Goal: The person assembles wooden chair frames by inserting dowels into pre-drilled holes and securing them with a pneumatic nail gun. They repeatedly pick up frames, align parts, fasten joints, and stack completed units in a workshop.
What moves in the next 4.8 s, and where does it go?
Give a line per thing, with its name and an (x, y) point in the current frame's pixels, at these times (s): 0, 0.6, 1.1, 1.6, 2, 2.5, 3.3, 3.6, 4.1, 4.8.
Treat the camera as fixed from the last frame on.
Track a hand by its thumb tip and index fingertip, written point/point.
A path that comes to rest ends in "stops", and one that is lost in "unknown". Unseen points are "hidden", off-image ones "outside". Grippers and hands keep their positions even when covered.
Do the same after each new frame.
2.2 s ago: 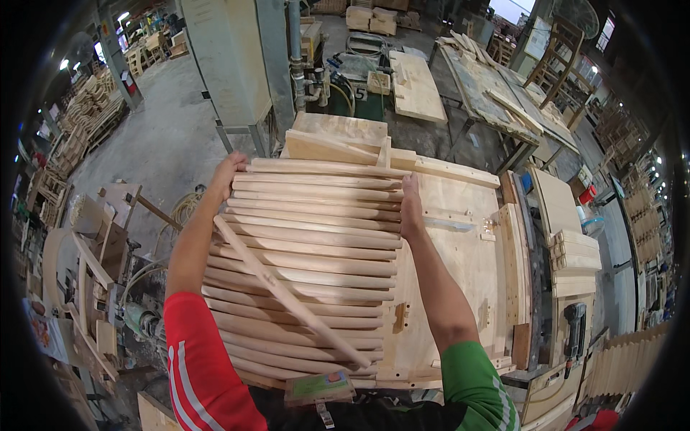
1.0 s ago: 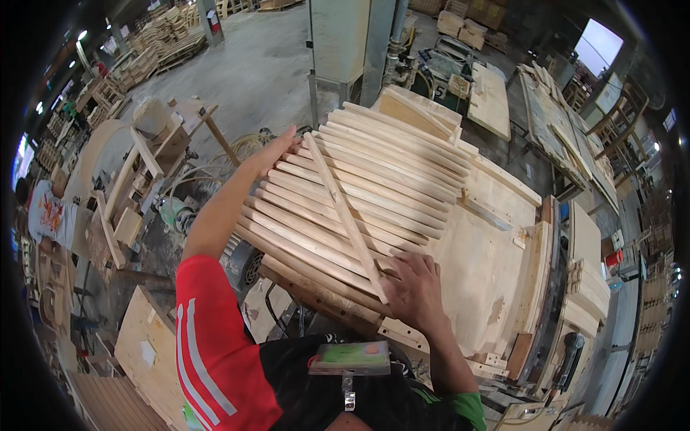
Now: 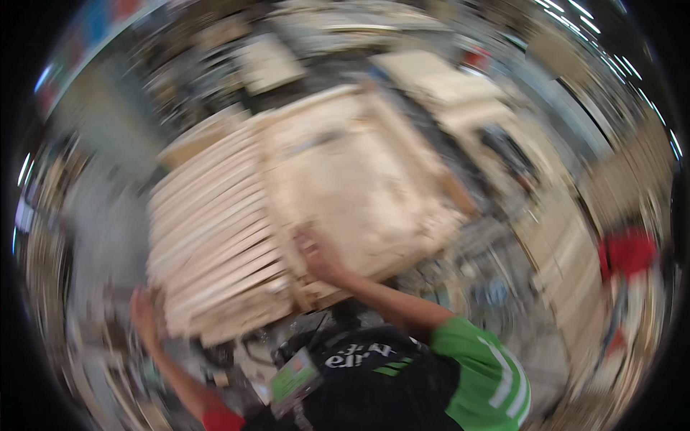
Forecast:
curved wooden rail with holes: hidden (572, 267) (582, 258) (591, 221) (423, 161) (321, 187) (294, 190) (291, 197) (292, 209) (291, 208)
curved wooden rail with holes: hidden (578, 274) (577, 265) (595, 236) (505, 120) (424, 134) (414, 119) stops
left hand: (145, 294)/(141, 284) (479, 268)/(475, 264) (549, 288)/(540, 290) (544, 277)/(535, 276) (413, 254)/(405, 250) (337, 258)/(324, 265) (315, 277)/(300, 285) (316, 282)/(305, 290) (317, 275)/(307, 282) (329, 277)/(323, 281)
right hand: (302, 246)/(302, 231) (505, 305)/(506, 300) (542, 292)/(540, 295) (549, 285)/(550, 284) (495, 232)/(499, 223) (451, 191)/(455, 184) (381, 191)/(375, 179) (318, 214)/(312, 198) (298, 216)/(288, 206) (275, 239)/(266, 232)

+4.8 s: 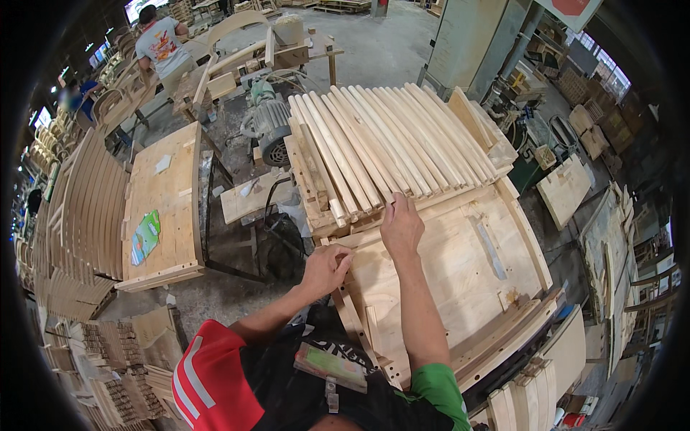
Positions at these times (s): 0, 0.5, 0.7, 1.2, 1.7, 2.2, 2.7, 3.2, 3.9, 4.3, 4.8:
round wooden dowel: (356, 148) (361, 151) (364, 148) (364, 148) (375, 141) (372, 134) (331, 146) (357, 137) (362, 147) (351, 142) (357, 150)
left hand: (350, 259)/(347, 253) (372, 261)/(367, 256) (369, 263)/(364, 259) (370, 271)/(365, 268) stops
right hand: (388, 205)/(395, 196) (389, 212)/(395, 204) (397, 202)/(400, 201) (417, 191)/(421, 195) (388, 197)/(398, 191) (366, 175)/(381, 172) (360, 196)/(369, 186) (358, 183)/(369, 174) (394, 170)/(411, 160) (363, 180)/(369, 177) (411, 205)/(414, 197)

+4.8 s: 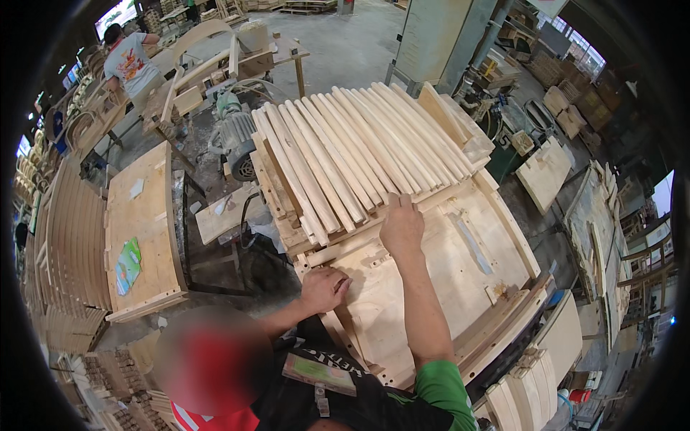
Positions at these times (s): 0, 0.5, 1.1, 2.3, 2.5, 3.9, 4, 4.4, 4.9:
curved wooden rail with holes: (383, 224) (383, 224) (383, 224) (383, 224) (383, 224) (383, 224) (383, 224) (383, 224) (413, 208)
round wooden dowel: (356, 151) (403, 205) (423, 300) (402, 299) (405, 306) stops
flat curved wooden slat: hidden hidden hidden hidden hidden (486, 363) (477, 340) (492, 282) (495, 236)
left hand: (350, 282)/(345, 280) (363, 280)/(360, 279) (425, 296)/(427, 301) (391, 288)/(394, 287) (389, 285)/(390, 286) (453, 332)/(461, 321) (453, 309)/(456, 313) (451, 239)/(449, 243) (414, 214)/(412, 212)
right hand: (388, 211)/(390, 202) (447, 255)/(439, 255) (446, 358)/(458, 351) (413, 330)/(420, 320) (410, 330)/(414, 322) (441, 320)/(466, 300) (452, 319)/(481, 302) (488, 303)/(505, 290) (492, 247)/(502, 235)

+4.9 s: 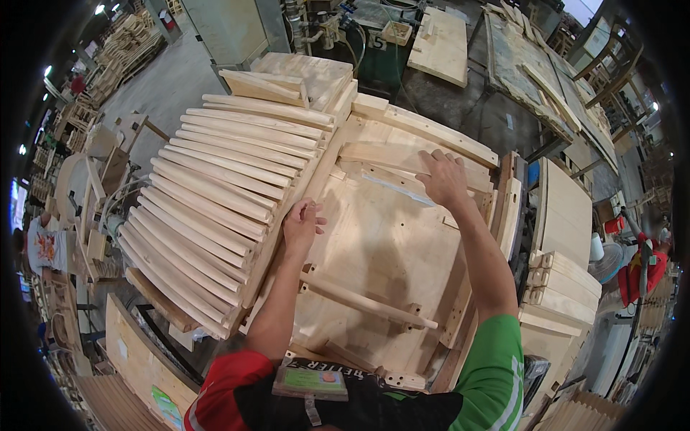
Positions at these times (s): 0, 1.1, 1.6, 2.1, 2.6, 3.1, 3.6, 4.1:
curved wooden rail with holes: (507, 237) (507, 237) (491, 280) (472, 289) (459, 282) stops
left hand: (311, 204)/(311, 199) (312, 195)/(312, 190) (401, 305)/(393, 298) (406, 317)/(401, 306) (408, 320)/(402, 310) (407, 320)/(402, 313) (408, 318)/(400, 313) (409, 317)/(404, 304)
right hand: (419, 176)/(422, 154) (403, 227)/(419, 205) (449, 364)/(467, 356) (431, 345)/(430, 342) (423, 349)/(434, 351) stops

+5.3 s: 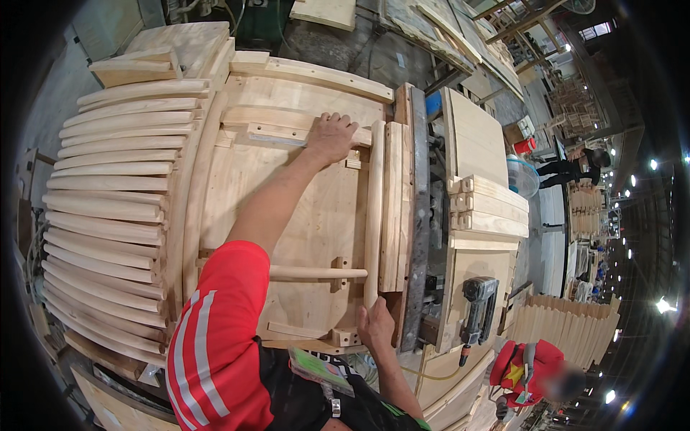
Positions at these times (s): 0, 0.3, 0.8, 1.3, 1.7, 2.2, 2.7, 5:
curved wooden rail with holes: (374, 215) (373, 217) (368, 231) stops
gray pneumatic nail gun: (478, 308) (478, 308) (478, 308) (478, 308) (478, 308) (478, 308) (478, 308) (367, 320)
left hand: (357, 143)/(355, 127) (360, 147)/(353, 124) (317, 126)/(299, 109) (319, 124)/(294, 117) (317, 124)/(293, 115) (310, 148)/(302, 107) (305, 146)/(302, 109) (330, 301)/(342, 303)
right hand: (362, 309)/(373, 307) (363, 312)/(376, 300) (320, 325)/(322, 319) (321, 327)/(323, 322) (320, 328)/(321, 323) (316, 326)/(320, 321) (317, 325)/(321, 320) (349, 339)/(366, 312)

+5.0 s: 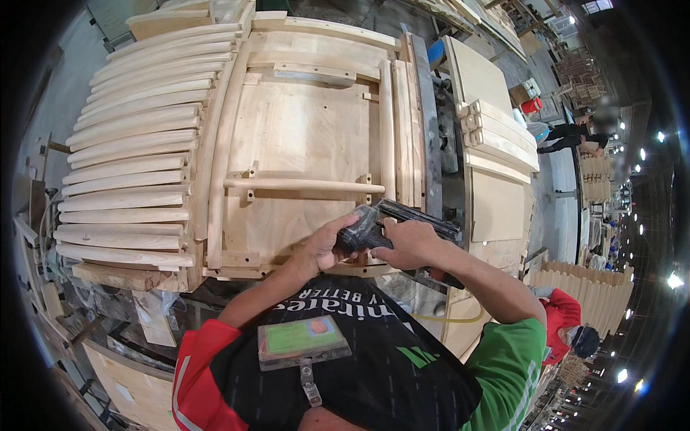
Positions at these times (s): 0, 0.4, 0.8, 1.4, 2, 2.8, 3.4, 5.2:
gray pneumatic nail gun: (394, 230) (387, 226) (388, 223) (271, 192) (277, 189) (491, 231) stops
left hand: (355, 215)/(367, 221) (348, 207)/(361, 212) (352, 211)/(364, 221) (237, 202)/(261, 208) (235, 203)/(259, 201) (300, 191)/(303, 194) (198, 409)/(272, 335) unknown
right hand: (376, 253)/(391, 229) (364, 246)/(386, 232) (371, 248)/(386, 225) (297, 217)/(266, 196) (301, 219)/(271, 199) (473, 238)/(486, 232) (349, 230)/(343, 198) (308, 415)/(295, 411)

